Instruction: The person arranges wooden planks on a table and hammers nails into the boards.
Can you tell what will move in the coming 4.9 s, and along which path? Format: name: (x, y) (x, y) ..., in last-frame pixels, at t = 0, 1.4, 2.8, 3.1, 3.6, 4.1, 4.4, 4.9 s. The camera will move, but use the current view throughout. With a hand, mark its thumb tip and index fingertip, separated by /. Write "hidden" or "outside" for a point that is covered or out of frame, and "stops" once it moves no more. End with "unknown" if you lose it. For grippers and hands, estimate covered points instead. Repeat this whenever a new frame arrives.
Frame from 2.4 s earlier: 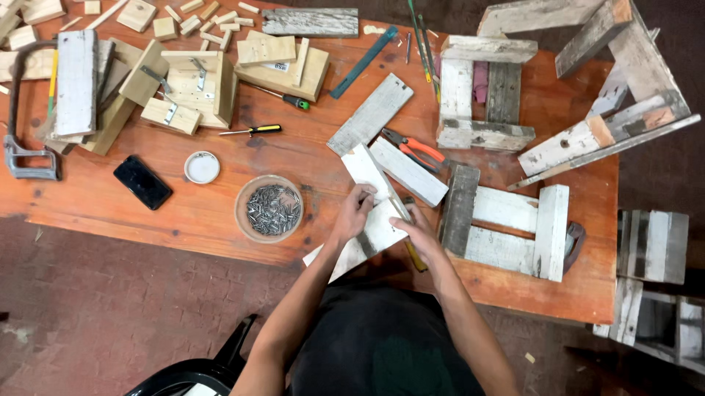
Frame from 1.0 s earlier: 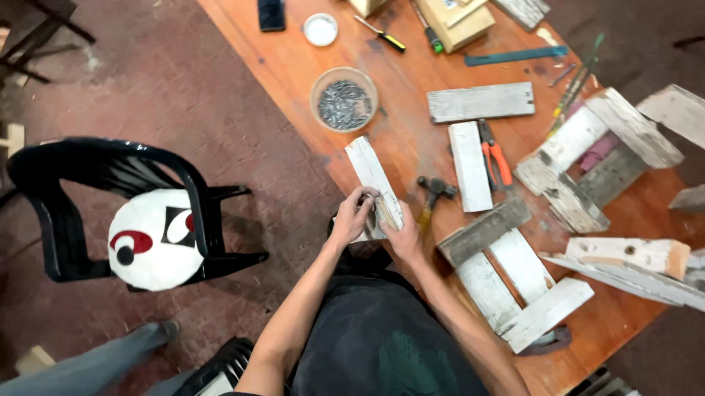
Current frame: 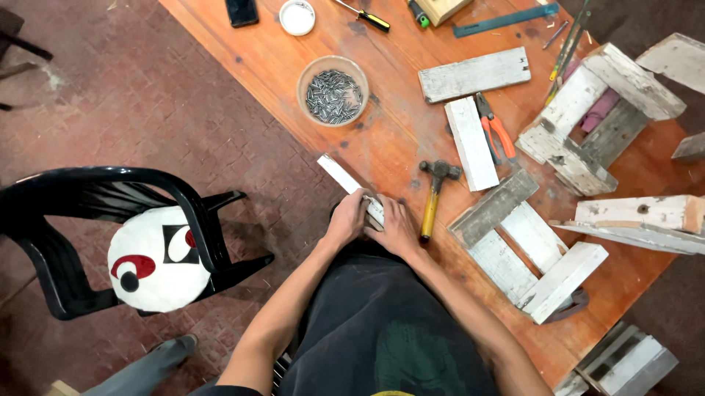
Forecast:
yellow-handled hammer: (434, 195) (443, 180) (427, 186) (424, 184) (427, 203) stops
wide weathered white plank: (474, 75) (474, 75) (474, 75) (474, 75) (474, 75) (476, 77) (458, 78) (434, 89)
right hand: (365, 230)/(378, 195) (433, 196)/(444, 193) (423, 196)/(433, 192) (419, 193)/(431, 188) (448, 134)/(455, 130) (432, 104)/(435, 68) (427, 105)/(411, 78) (419, 100)/(405, 79)

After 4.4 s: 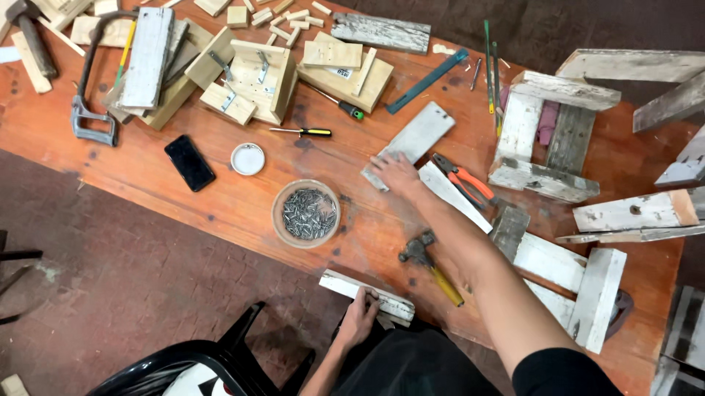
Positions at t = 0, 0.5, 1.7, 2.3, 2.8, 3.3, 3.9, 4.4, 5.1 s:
wide weathered white plank: (410, 145) (393, 163) (452, 242) (441, 254) (421, 258) (418, 252) (416, 255) (416, 256) (420, 261)
left hand: (378, 300)/(377, 301) (377, 302)/(376, 301) (375, 303)/(375, 296) (376, 301)/(377, 294) (374, 301)/(377, 294) (372, 299)/(373, 288) (373, 299)/(374, 290) (394, 311)/(397, 307) (404, 311)/(408, 307)
right hand: (393, 181)/(368, 165) (384, 181)/(364, 168) (484, 230)/(457, 223) (455, 240)/(451, 235) (433, 243)/(425, 241) (427, 235)/(423, 238) (427, 239)/(426, 240) (425, 240)/(424, 239) (460, 227)/(473, 219)

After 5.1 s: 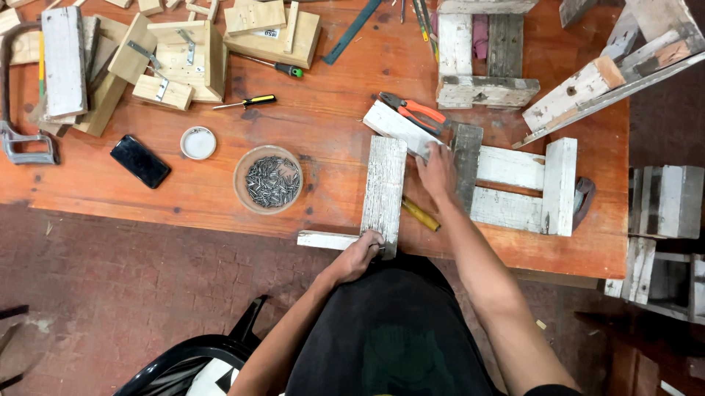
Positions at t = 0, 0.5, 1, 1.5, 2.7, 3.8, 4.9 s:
white wooden block: (404, 132) (389, 146) (395, 148) (395, 148) (381, 147) (494, 106) (497, 112)
weathered grey wooden block: (488, 92) (488, 92) (488, 92) (481, 96) (416, 80) stops
weathered wooden slat frame: (481, 36) (481, 36) (481, 36) (480, 35) (401, 22) stops
left hand: (378, 246)/(382, 241) (378, 246)/(382, 243) (377, 243)/(381, 243) (376, 241)/(380, 242) (375, 242)/(379, 244) (378, 241)/(379, 240) (384, 193)/(389, 195)
right hand: (416, 158)/(426, 147) (419, 173)/(423, 144) (457, 114)/(468, 90) (450, 99)/(457, 83) (421, 168)/(405, 140) (488, 131)/(518, 119) (414, 128)/(420, 120)

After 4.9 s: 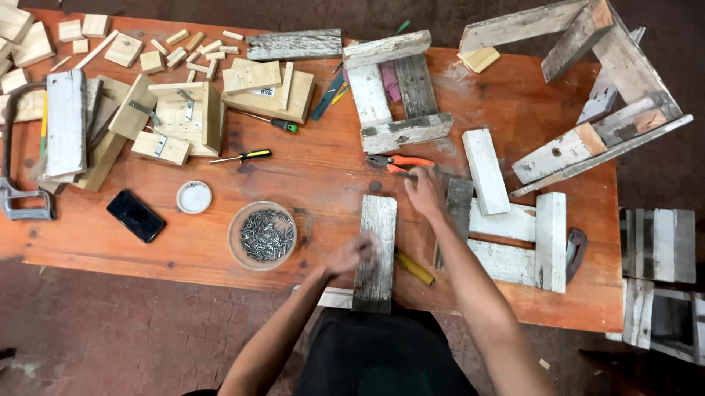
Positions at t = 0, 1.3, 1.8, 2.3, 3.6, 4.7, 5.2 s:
white wooden block: (486, 172) (486, 172) (486, 172) (486, 172) (486, 172) (438, 165) (395, 200)
weathered grey wooden block: (407, 133) (383, 152) (386, 151) (380, 102) (393, 199) (393, 199) hidden
weathered wooden slat frame: (391, 79) (375, 107) (375, 108) (375, 115) stops
left hand: (375, 251)/(381, 253) (330, 185)/(327, 172) (342, 182)/(334, 162) (358, 204)/(347, 172) (371, 223)/(384, 217) (374, 221)/(385, 214) (370, 221)/(380, 212)
right hand: (406, 180)/(411, 172) (371, 162)/(377, 142) (375, 161)/(380, 142) (375, 113)/(389, 99) (399, 168)/(397, 171) (441, 183)/(451, 154) (396, 218)/(396, 178)

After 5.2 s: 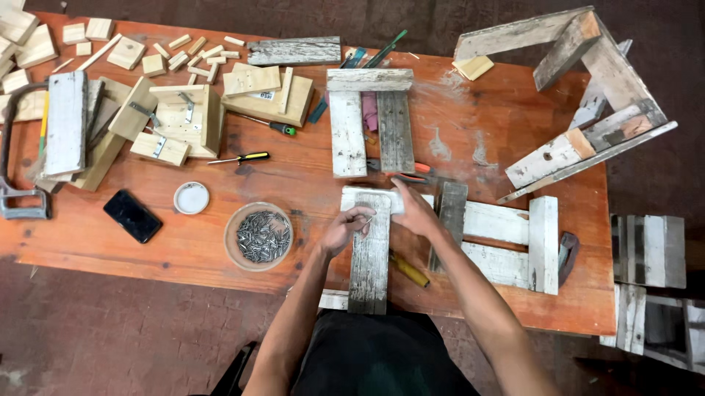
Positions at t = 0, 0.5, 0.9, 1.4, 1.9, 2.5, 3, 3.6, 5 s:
left hand: (364, 222)/(375, 213) (366, 222)/(376, 218) (367, 220)/(377, 216) (368, 220)/(378, 215) (369, 220)/(378, 215) (371, 220)/(380, 215) (362, 240)/(367, 234) (350, 304)/(358, 301) (349, 302)/(352, 299)
right hand: (391, 219)/(391, 180) (396, 231)/(380, 213) (356, 306)/(378, 269) (361, 304)/(372, 279) (366, 302)/(372, 281) (366, 307)/(373, 262) stops

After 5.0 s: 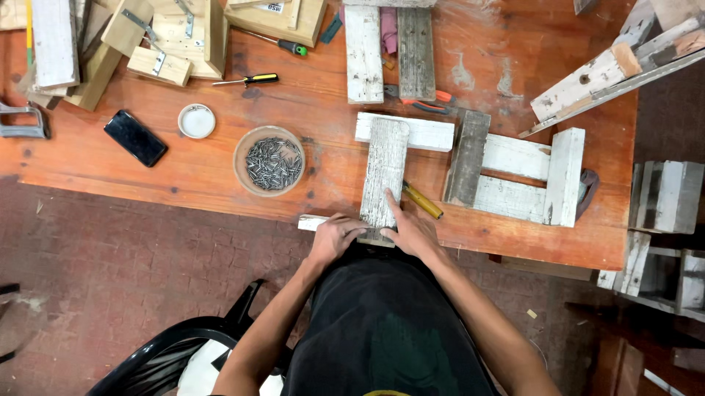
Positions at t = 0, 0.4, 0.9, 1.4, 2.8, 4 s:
yellow-handled hammer: (419, 198) (419, 198) (419, 198) (414, 191) (434, 188) (420, 177)
right hand: (381, 230)/(387, 187) (378, 229)/(385, 186) (392, 215)/(397, 187) (410, 204)/(415, 180) (421, 187)/(426, 193) (402, 184)/(412, 183)

